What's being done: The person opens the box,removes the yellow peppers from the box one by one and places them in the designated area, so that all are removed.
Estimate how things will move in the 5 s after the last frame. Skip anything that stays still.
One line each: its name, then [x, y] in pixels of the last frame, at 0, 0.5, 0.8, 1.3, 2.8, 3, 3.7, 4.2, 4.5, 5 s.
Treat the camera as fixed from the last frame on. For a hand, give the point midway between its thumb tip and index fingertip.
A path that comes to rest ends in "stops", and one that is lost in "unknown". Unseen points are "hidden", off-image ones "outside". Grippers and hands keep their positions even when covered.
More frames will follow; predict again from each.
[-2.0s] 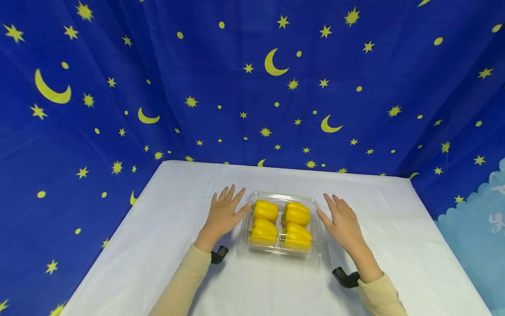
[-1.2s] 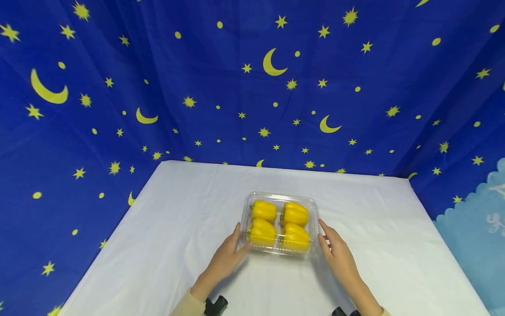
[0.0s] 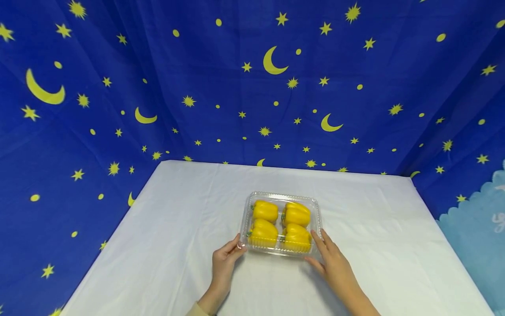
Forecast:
left hand: [241, 241] [240, 243] [240, 244] [241, 238] [248, 234] stops
right hand: [307, 245] [305, 246] [305, 245] [308, 233] [308, 177] [307, 181] [314, 180] [303, 216] [294, 229] [287, 233]

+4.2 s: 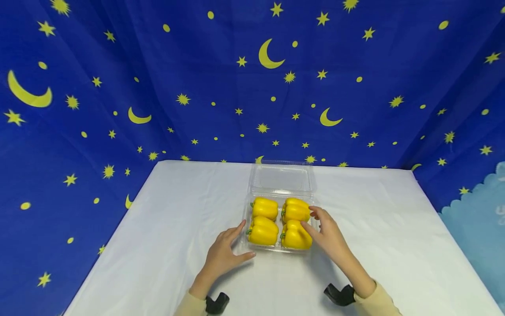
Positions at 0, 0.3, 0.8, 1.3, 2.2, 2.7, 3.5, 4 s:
yellow bell pepper: [297, 235] [297, 235] [295, 234] [294, 233] [294, 229] [300, 220] [330, 202] [342, 204]
right hand: [303, 214] [295, 228] [287, 231] [288, 232] [290, 225] [298, 215] [329, 200] [341, 200]

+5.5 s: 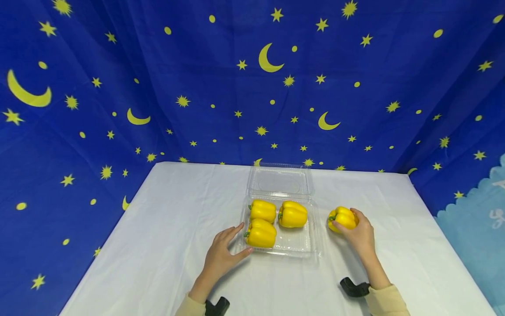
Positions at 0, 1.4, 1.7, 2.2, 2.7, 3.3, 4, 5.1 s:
yellow bell pepper: [293, 214] [293, 214] [293, 214] [291, 215] [290, 215] [290, 215] [291, 213] [309, 200]
right hand: [343, 216] [298, 207] [291, 208] [287, 211] [287, 212] [285, 213] [290, 211] [310, 198]

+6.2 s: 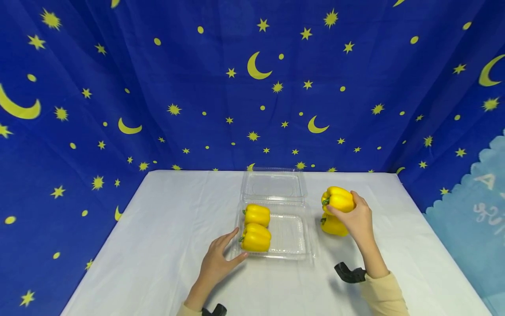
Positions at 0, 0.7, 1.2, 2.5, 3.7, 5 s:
yellow bell pepper: [338, 200] [362, 205] [372, 213] [369, 222] stops
right hand: [340, 199] [365, 204] [375, 214] [373, 222] [313, 212] [252, 237]

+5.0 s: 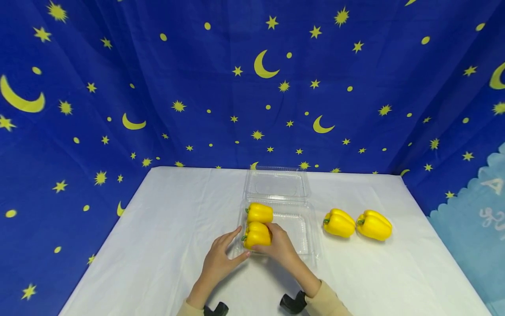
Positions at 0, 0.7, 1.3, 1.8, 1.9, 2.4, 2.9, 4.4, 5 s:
yellow bell pepper: [257, 235] [258, 234] [260, 229] [274, 220] [278, 219] [302, 215] [321, 218] [345, 243] [343, 248]
right hand: [255, 237] [255, 236] [257, 228] [272, 220] [277, 219] [301, 215] [321, 218] [345, 241] [343, 248]

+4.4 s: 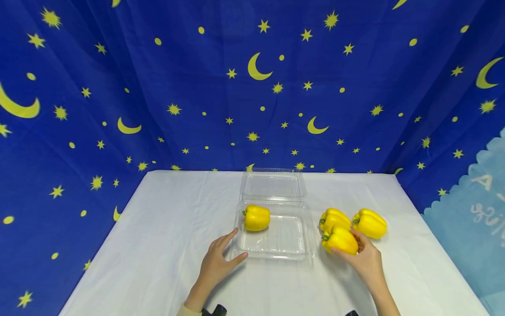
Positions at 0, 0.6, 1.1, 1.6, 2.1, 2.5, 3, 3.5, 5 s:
yellow bell pepper: [256, 218] [256, 218] [256, 218] [256, 218] [256, 218] [255, 219] [254, 220] [253, 224] [313, 213]
right hand: [341, 240] [339, 247] [339, 246] [330, 228] [261, 219] [252, 216] [251, 219] [250, 225] [311, 212]

